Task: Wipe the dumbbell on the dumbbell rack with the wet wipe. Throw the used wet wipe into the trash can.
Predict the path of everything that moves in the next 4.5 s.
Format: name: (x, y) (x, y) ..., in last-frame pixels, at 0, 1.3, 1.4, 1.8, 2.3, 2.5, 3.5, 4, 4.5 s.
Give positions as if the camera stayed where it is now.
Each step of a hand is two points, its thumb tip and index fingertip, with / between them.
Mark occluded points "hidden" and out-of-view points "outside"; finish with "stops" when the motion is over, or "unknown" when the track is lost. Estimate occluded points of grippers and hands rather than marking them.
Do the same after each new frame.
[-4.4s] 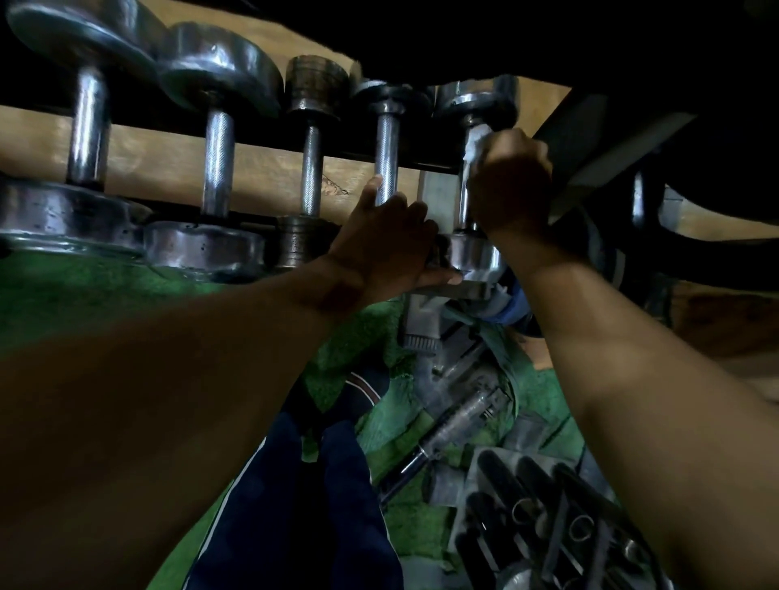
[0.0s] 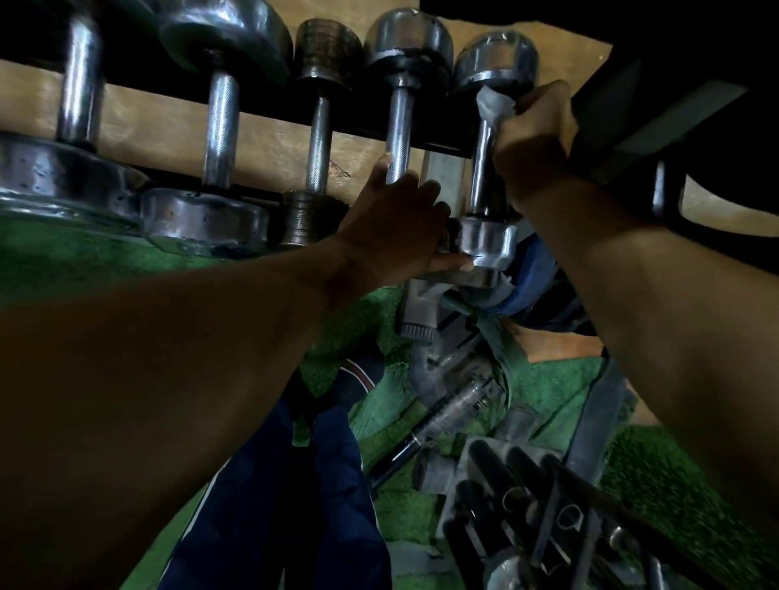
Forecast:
crumpled white wet wipe: (494, 105) (403, 224) (334, 229) hidden hidden hidden hidden hidden hidden
left hand: (464, 259)/(419, 220) (307, 317)/(282, 237) (253, 333)/(223, 249) unknown
right hand: (493, 87)/(521, 103) (395, 235)/(393, 216) (344, 240)/(335, 216) unknown

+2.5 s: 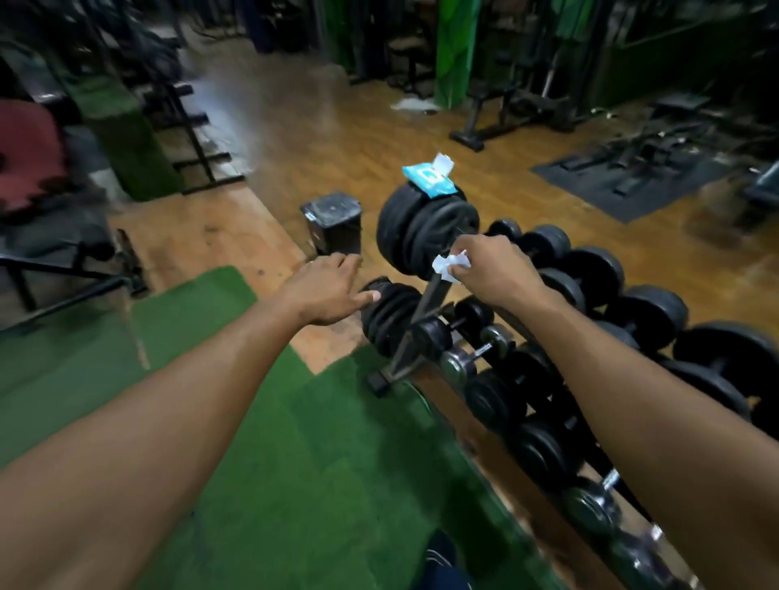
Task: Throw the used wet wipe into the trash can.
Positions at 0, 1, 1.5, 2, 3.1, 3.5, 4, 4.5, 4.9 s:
crumpled white wet wipe: (449, 264) (284, 118) (255, 86) (254, 72) (276, 59) (300, 68) (313, 91) (303, 108) (303, 106)
left hand: (379, 291)/(359, 256) (235, 142)/(216, 133) (205, 102)/(194, 101) (210, 81)/(201, 79) (248, 60)/(251, 61) (274, 66)/(278, 68) (292, 85)/(298, 91) (291, 103)/(299, 110) (290, 104)/(299, 110)
right hand: (455, 263)/(456, 252) (287, 118)/(286, 115) (255, 83)/(257, 81) (253, 69)/(257, 69) (276, 56)/(280, 58) (299, 65)/(304, 67) (312, 90)/(315, 94) (301, 105)/(306, 110) (301, 104)/(305, 108)

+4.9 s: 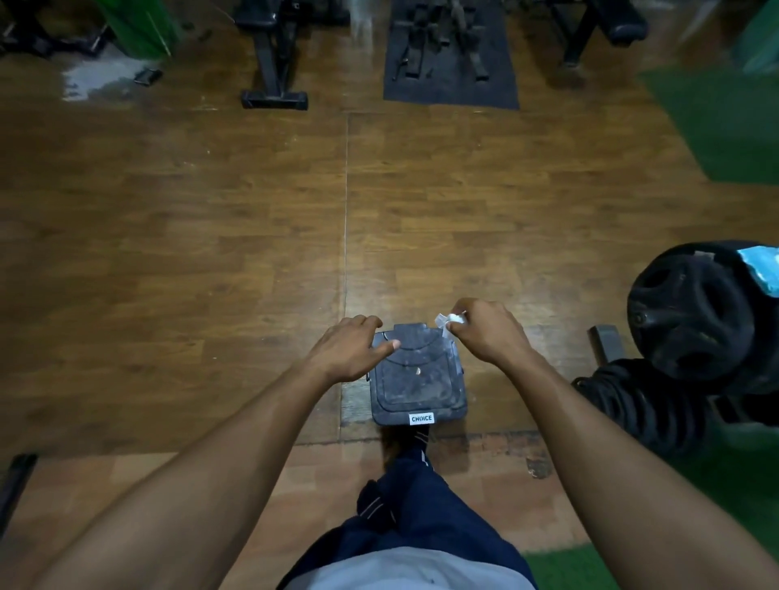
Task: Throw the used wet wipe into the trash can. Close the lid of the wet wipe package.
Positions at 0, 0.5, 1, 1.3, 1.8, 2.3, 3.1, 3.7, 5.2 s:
crumpled white wet wipe: (448, 321) (442, 361) (447, 402) (449, 412) (441, 377) hidden hidden hidden hidden
blue wet wipe package with flip lid: (763, 269) (763, 269) (763, 269) (763, 269) (763, 269) (763, 269) (763, 269) (763, 269) outside
left hand: (397, 340)/(377, 322) (397, 377)/(383, 375) (384, 399)/(374, 411) (388, 395)/(383, 409) (377, 326)/(386, 337) (382, 349)/(387, 361) (433, 361)/(408, 343) outside/(739, 262) outside
right hand: (450, 322)/(452, 319) (446, 363)/(446, 360) (452, 406)/(454, 407) (452, 414)/(455, 417) (444, 385)/(442, 370) (448, 385)/(452, 367) (505, 353)/(514, 330) outside outside

